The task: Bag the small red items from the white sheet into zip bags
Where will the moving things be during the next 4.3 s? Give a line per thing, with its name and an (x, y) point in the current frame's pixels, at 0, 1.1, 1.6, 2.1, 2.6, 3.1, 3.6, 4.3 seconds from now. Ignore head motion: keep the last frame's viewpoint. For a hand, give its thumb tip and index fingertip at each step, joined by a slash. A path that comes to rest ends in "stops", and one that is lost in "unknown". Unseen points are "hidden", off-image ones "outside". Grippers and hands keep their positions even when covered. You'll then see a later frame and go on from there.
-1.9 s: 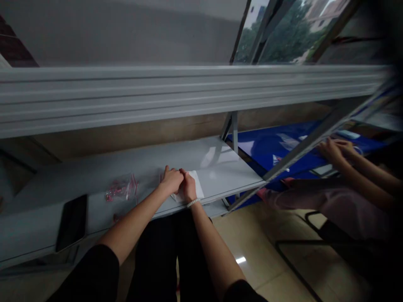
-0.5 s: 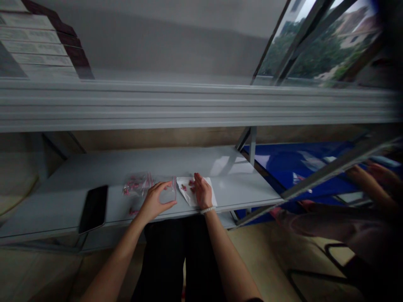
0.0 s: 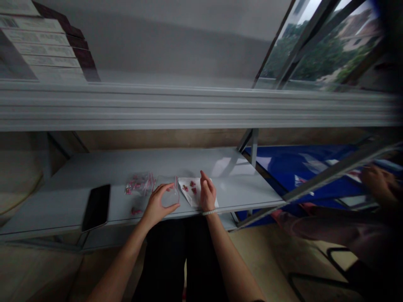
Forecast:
clear zip bag with red seal: (169, 194) (167, 213) (170, 225) (166, 218) (146, 203) hidden hidden hidden
left hand: (177, 203)/(175, 185) (165, 198)/(164, 201) (171, 205)/(170, 211) (163, 201)/(164, 205) (178, 171)/(178, 168) (149, 211)/(153, 201) (164, 226)/(170, 220) (189, 215)/(183, 210)

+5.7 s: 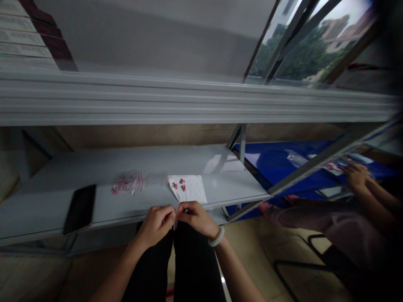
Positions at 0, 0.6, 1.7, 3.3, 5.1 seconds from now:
clear zip bag with red seal: (175, 220) (173, 228) (172, 208) hidden (185, 170)
left hand: (174, 215)/(171, 225) (171, 226)/(167, 235) (179, 213)/(177, 196) (192, 184)/(195, 178) (186, 177)/(192, 165)
right hand: (175, 215)/(176, 221) (175, 227)/(176, 230) (183, 207)/(182, 205) (204, 168)/(192, 168) (205, 170)/(195, 168)

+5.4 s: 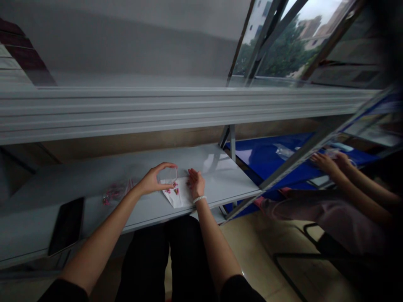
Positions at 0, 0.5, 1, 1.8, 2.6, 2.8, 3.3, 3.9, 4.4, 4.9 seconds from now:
clear zip bag with red seal: (167, 176) (169, 213) (163, 227) (168, 222) (172, 194) (172, 189) (173, 179) (168, 174) (166, 175) (162, 175)
left hand: (173, 186)/(176, 168) (173, 222)/(175, 202) (168, 235)/(169, 213) (175, 233)/(167, 208) (188, 183)/(192, 186) (184, 180)/(187, 185) (172, 189)/(184, 174) (161, 171)/(159, 168) (157, 167)/(157, 166) (162, 173)/(157, 159)
right hand: (199, 172)/(191, 170) (196, 171)/(192, 167) (190, 188)/(191, 188) (186, 182)/(186, 181) (183, 174)/(177, 176) (183, 174)/(179, 176) (175, 177)/(177, 177) (174, 176)/(176, 173) (172, 177)/(172, 172) (170, 176)/(172, 172)

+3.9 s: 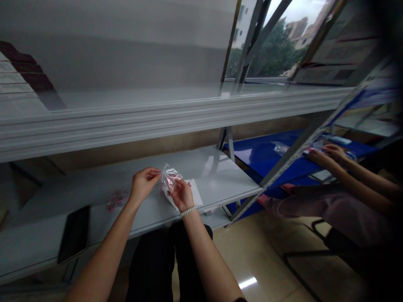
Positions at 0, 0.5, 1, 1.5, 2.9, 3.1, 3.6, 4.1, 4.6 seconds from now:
clear zip bag with red seal: (169, 178) (167, 178) (163, 179) (164, 177) (146, 214) (143, 219) (143, 220) (153, 202) (150, 179)
left hand: (162, 175)/(160, 172) (158, 172)/(158, 170) (163, 176)/(158, 164) (161, 177)/(160, 168) (137, 218)/(136, 208) (135, 225)/(133, 213) (134, 225)/(133, 213) (148, 205)/(139, 198) (142, 182)/(134, 175)
right hand: (176, 180)/(177, 177) (174, 180)/(173, 176) (172, 180)/(173, 176) (167, 180)/(170, 178) (187, 181)/(182, 177) (187, 186)/(186, 185) (186, 180)/(186, 182) (156, 195)/(160, 196) (156, 174)/(160, 173)

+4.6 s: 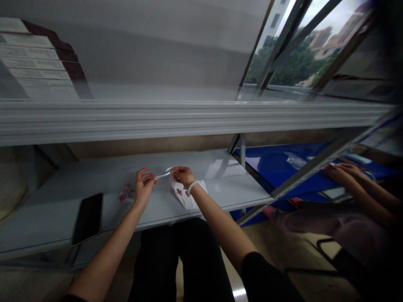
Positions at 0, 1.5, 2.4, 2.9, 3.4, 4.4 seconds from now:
clear zip bag with red seal: (163, 175) (139, 192) hidden hidden hidden hidden
clear zip bag with red seal: hidden hidden (148, 213) (150, 211) (161, 193) (176, 217)
left hand: (156, 177)/(148, 169) (130, 195)/(131, 188) (145, 232)/(153, 224) (151, 225)/(157, 220) (156, 214)/(158, 205) (178, 215)/(176, 222)
right hand: (169, 172)/(172, 171) (168, 176)/(168, 173) (165, 215)/(162, 215) (158, 213)/(157, 216) (166, 199)/(166, 201) (174, 222)/(180, 221)

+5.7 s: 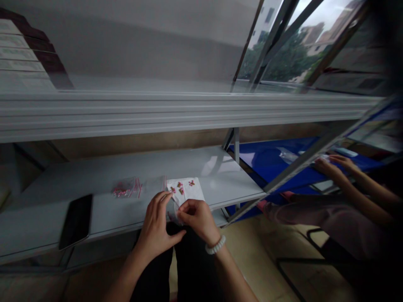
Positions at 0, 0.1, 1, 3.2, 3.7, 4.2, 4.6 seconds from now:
clear zip bag with red seal: (176, 210) (174, 212) (173, 225) hidden hidden (182, 185) (151, 180)
left hand: (180, 225)/(173, 197) (181, 224)/(177, 196) (182, 231)/(182, 212) (196, 193)/(198, 186) (195, 194)/(198, 186) (185, 193)/(188, 181) (155, 185)/(155, 171)
right hand: (178, 212)/(179, 214) (176, 213)/(178, 214) (173, 223)/(183, 220) (205, 179)/(195, 176) (205, 179)/(194, 176) unknown

